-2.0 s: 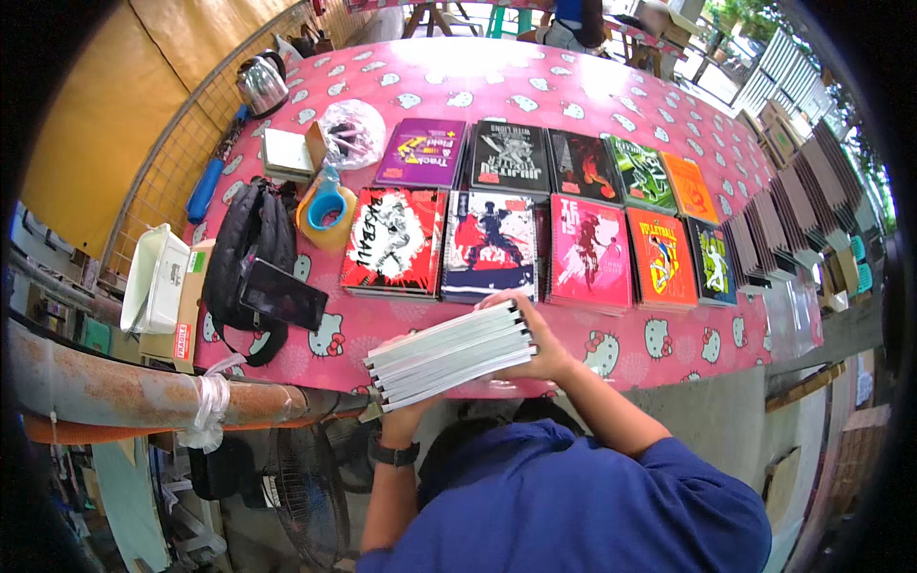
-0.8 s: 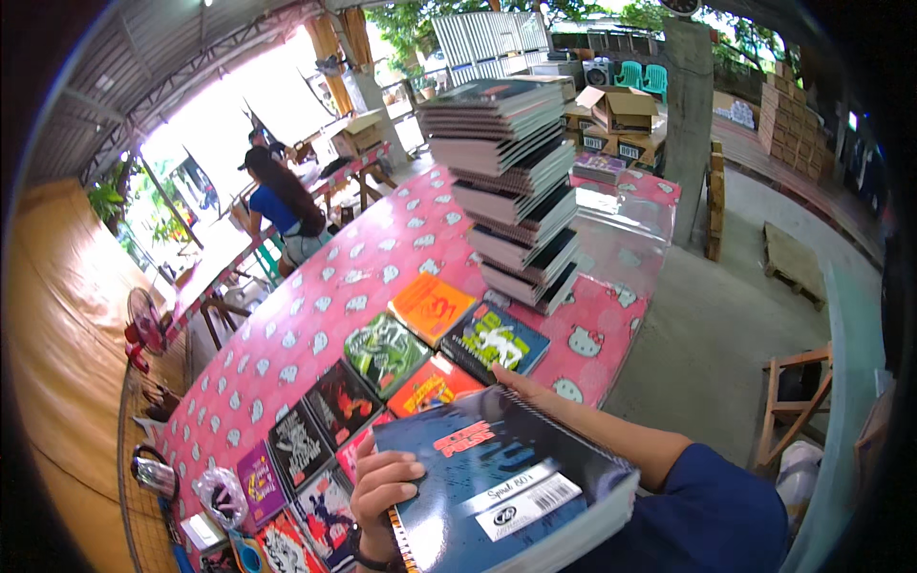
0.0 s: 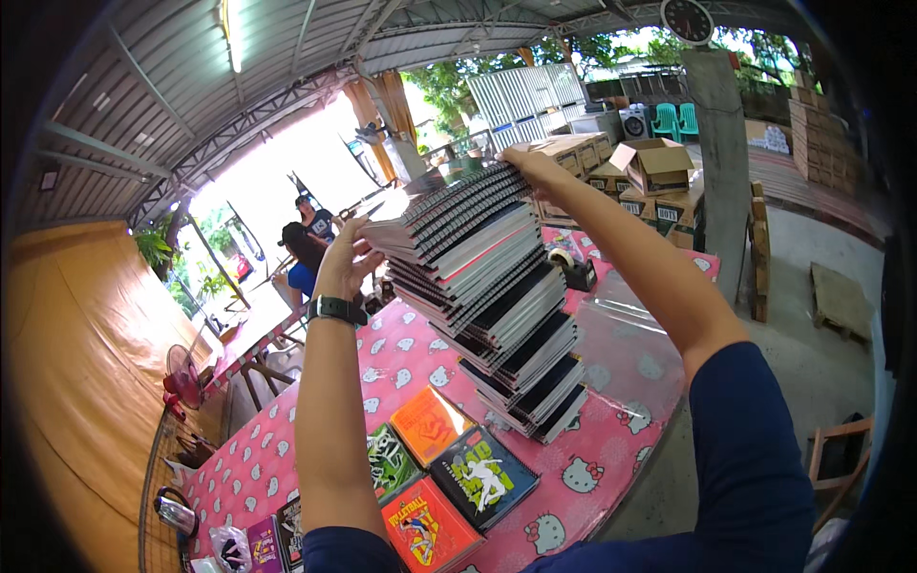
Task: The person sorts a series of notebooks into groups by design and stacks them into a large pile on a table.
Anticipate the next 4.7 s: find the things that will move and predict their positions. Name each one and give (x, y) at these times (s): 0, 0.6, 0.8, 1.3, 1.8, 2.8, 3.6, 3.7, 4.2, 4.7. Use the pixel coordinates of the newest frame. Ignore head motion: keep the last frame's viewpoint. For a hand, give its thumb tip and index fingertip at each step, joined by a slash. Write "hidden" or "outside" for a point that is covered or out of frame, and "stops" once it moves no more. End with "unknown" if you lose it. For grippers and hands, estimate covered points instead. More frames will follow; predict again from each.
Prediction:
bundle of spiral notebooks: (451, 212) (433, 218) (441, 218) (439, 218) (440, 232) stops
left hand: (362, 217)/(368, 225) (322, 216)/(340, 209) (348, 276)/(347, 264) (404, 281)/(402, 273) (344, 449)/(356, 431) outside outside outside outside outside
right hand: (498, 150)/(493, 164) (487, 144)/(468, 168) (521, 175)/(511, 208) (515, 186)/(503, 196) (506, 425)/(501, 411) (429, 467)/(429, 452) (480, 501)/(477, 475) (444, 536)/(434, 495) outside (380, 482)/(373, 478)

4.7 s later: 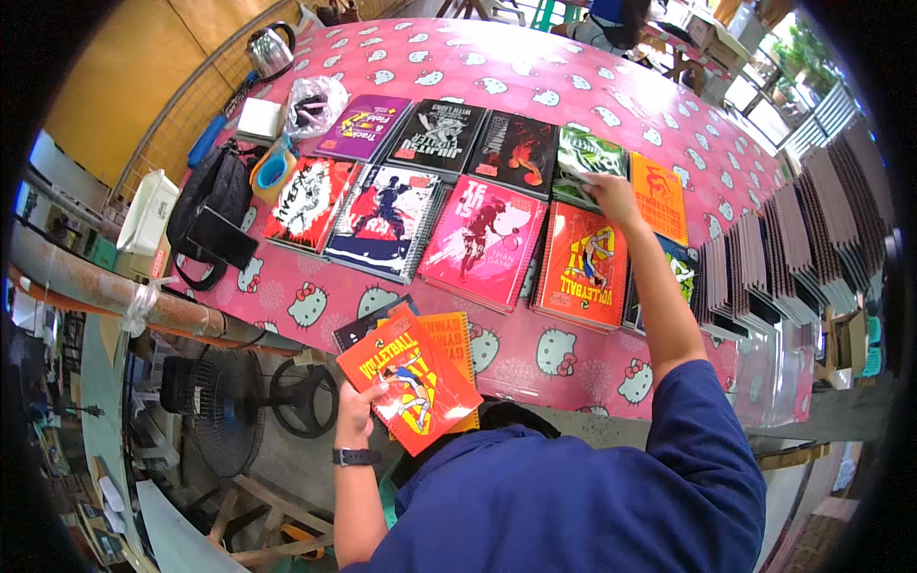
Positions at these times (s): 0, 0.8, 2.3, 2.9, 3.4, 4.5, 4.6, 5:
bundle of spiral notebooks: (408, 380) (370, 361) (305, 346) (307, 334) (293, 347) (277, 345) (280, 349) (285, 306)
left hand: (386, 386)/(377, 362) (354, 363)/(347, 340) (298, 361)/(293, 350) (292, 352)/(288, 349) (282, 351)/(286, 345) (281, 349)/(289, 340) (293, 355)/(289, 340) (311, 353)/(300, 312)
right hand: (587, 183)/(582, 173) (434, 253)/(437, 226) (404, 169)/(409, 151) (298, 254)/(301, 244) (348, 164)/(350, 160) (325, 306)/(349, 281) (335, 323)/(363, 280) (357, 345)/(374, 266)

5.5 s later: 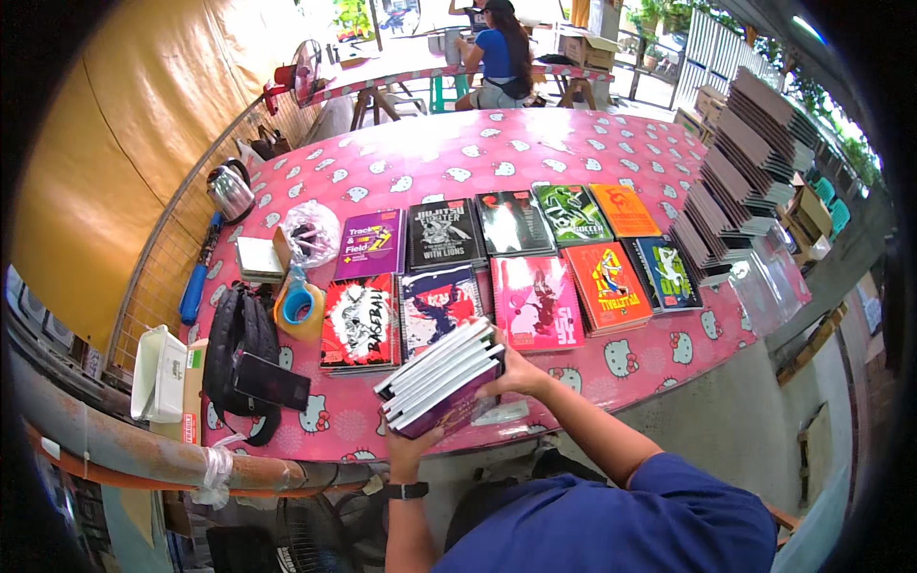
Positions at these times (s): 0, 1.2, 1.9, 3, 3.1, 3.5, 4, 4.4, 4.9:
bundle of spiral notebooks: (441, 378) (734, 354) (725, 307) (730, 300) stops
bundle of spiral notebooks: hidden hidden hidden (620, 366) (615, 381) (557, 418) (558, 416) (541, 422) (512, 428)
left hand: (439, 430)/(401, 397) (707, 352)/(702, 316) (718, 318)/(695, 308) (600, 378)/(598, 362) (591, 393)/(586, 379) (544, 446)/(531, 432) (529, 417)/(531, 405) (524, 439)/(513, 416) (497, 442)/(477, 430)
right hand: (479, 395)/(474, 326) (751, 349)/(734, 338) (729, 304)/(724, 304) (610, 228)/(623, 212) (595, 229)/(610, 216) (603, 245)/(615, 219) (618, 345)/(612, 311) (621, 340)/(615, 329) (567, 240)/(564, 222)

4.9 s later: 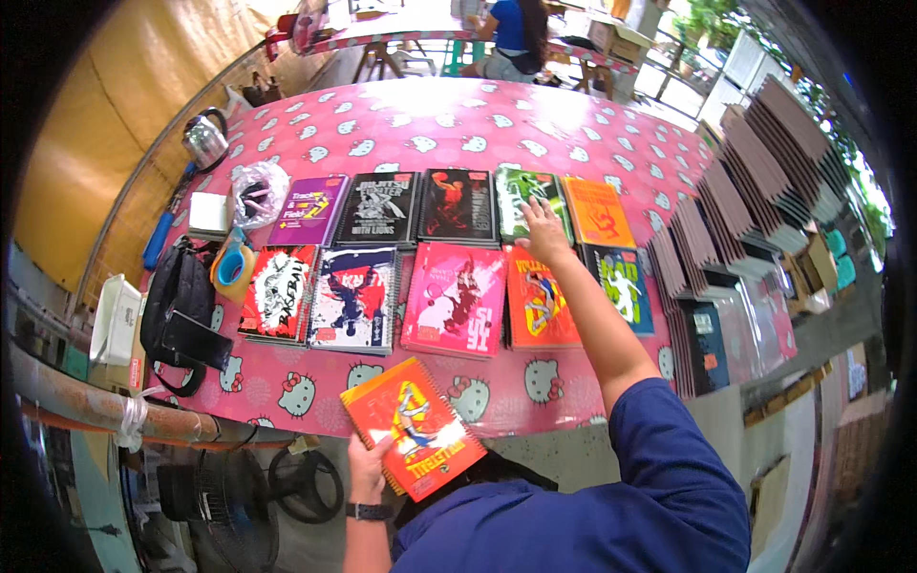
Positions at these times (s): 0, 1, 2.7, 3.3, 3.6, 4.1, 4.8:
bundle of spiral notebooks: (413, 427) (408, 423) (364, 439) (354, 435) (345, 423) (329, 438) (337, 434)
left hand: (393, 438)/(377, 421) (373, 439)/(361, 428) (330, 445)/(339, 441) (320, 444)/(328, 438) (330, 446)/(329, 436) (283, 461)/(310, 442) (289, 450)/(300, 439)
right hand: (521, 235)/(521, 214) (468, 351)/(458, 334) (408, 306)/(403, 300) (368, 391)/(356, 387) (359, 250)/(357, 227) (321, 295)/(326, 295) (271, 299)/(282, 294)

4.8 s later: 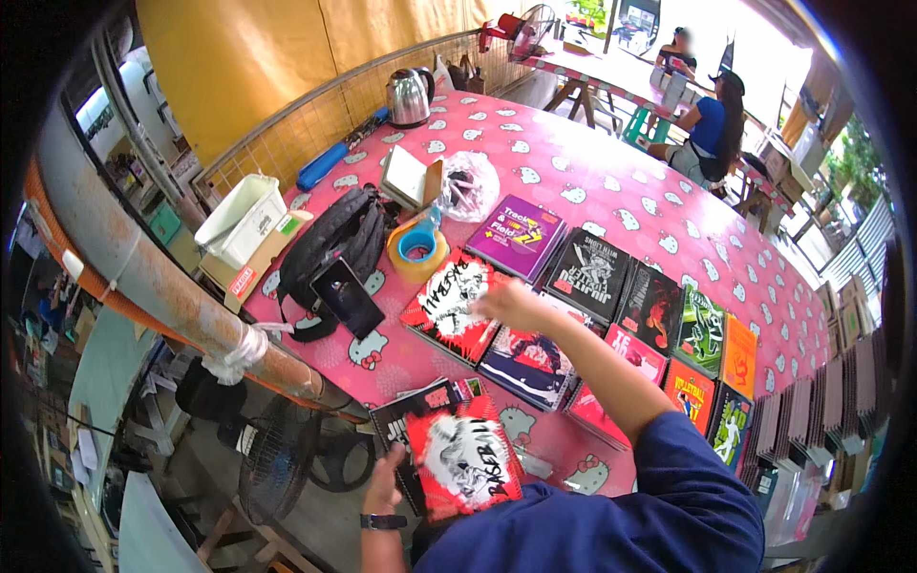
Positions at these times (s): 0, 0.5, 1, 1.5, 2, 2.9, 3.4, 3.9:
bundle of spiral notebooks: (456, 453) (455, 446) (455, 449) (504, 394) (521, 414) (700, 501) (693, 512) (707, 568)
left hand: (399, 446)/(412, 439) (415, 442)/(417, 435) (436, 462)/(429, 435) (474, 423)/(462, 376) (498, 442)/(494, 407) (670, 508)/(682, 487) (663, 509)/(676, 496) (727, 551)/(745, 547)
right hand: (477, 308)/(481, 305) (521, 291)/(513, 288) (495, 437)/(502, 399) (524, 439)/(562, 380) (541, 457)/(588, 410) (696, 535)/(728, 519) (718, 553)/(726, 532) outside/(716, 561)

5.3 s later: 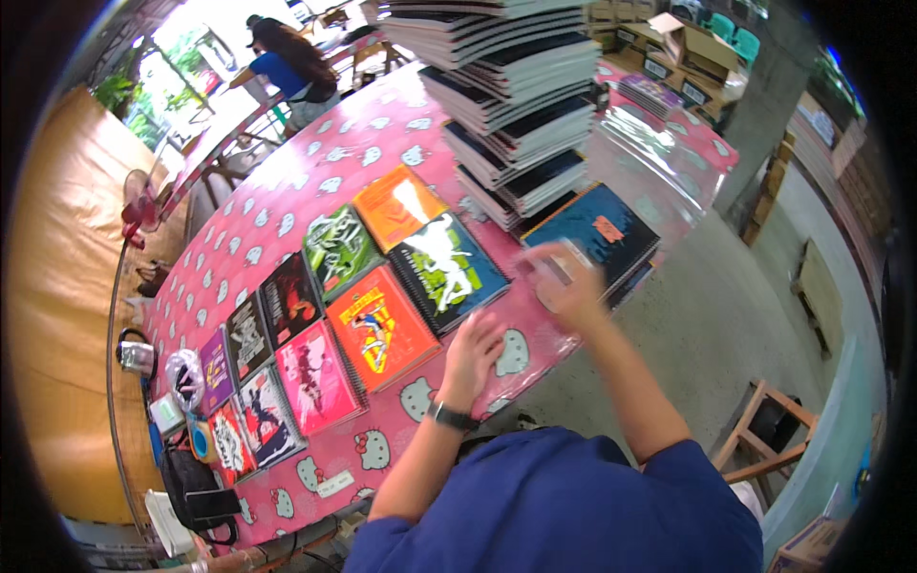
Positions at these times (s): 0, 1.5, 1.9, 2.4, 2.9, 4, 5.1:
bundle of spiral notebooks: hidden (390, 482) (403, 477) (399, 470) (391, 477) (391, 492) (333, 519)
left hand: (468, 316)/(480, 312) (367, 517)/(376, 495) (383, 497)/(377, 494) (372, 498)/(368, 493) (375, 505)/(372, 496) (382, 516)/(374, 512) (307, 541)/(310, 528)
right hand: (540, 278)/(537, 255) (380, 357)/(382, 348) (399, 364)/(366, 351) (340, 332)/(324, 313) (339, 295)/(326, 296) (305, 333)/(291, 304) (303, 490)/(295, 485)

